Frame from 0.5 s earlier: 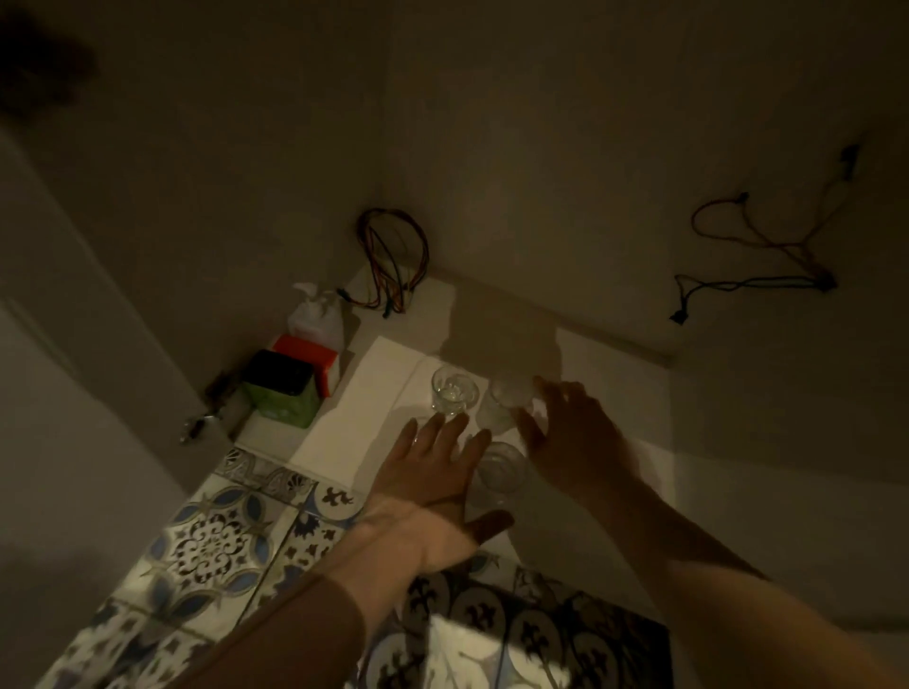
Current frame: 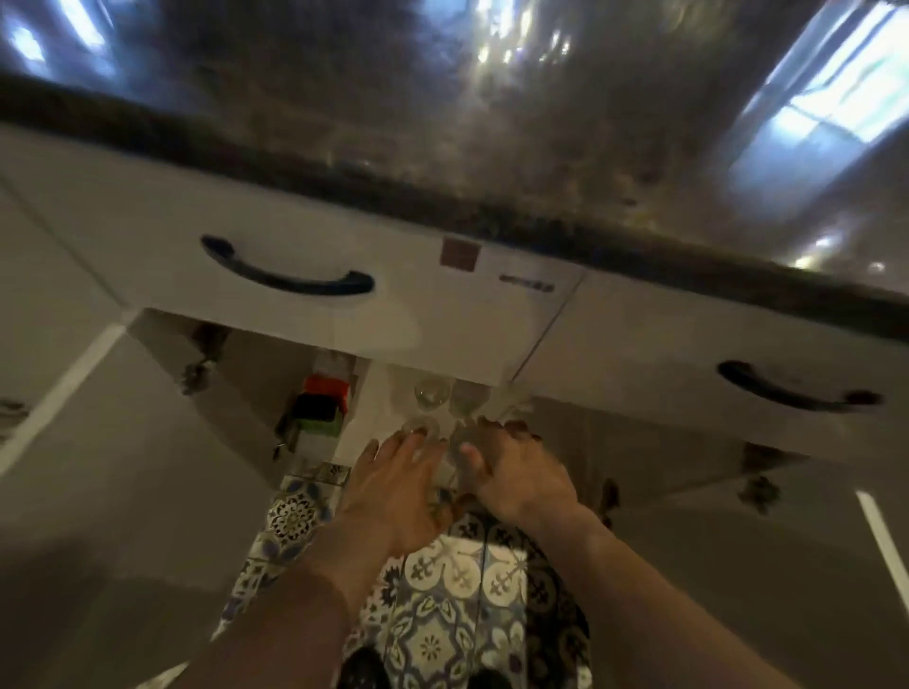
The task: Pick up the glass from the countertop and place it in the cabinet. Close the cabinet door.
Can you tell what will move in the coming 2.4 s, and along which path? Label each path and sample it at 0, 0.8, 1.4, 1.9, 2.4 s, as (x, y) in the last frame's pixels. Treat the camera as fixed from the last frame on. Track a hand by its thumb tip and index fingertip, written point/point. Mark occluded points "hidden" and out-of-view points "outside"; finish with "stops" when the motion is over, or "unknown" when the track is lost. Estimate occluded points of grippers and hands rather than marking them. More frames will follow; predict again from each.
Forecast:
white cabinet door: (128, 504) (128, 504) (128, 504) (93, 605) (271, 494)
white cabinet door: (760, 582) (760, 582) (760, 582) (717, 597) (625, 505)
left hand: (459, 500)/(446, 430) outside/(487, 637) outside outside (399, 586)/(343, 511)
right hand: (463, 442)/(480, 431) outside/(582, 668) outside outside (534, 641)/(605, 594)

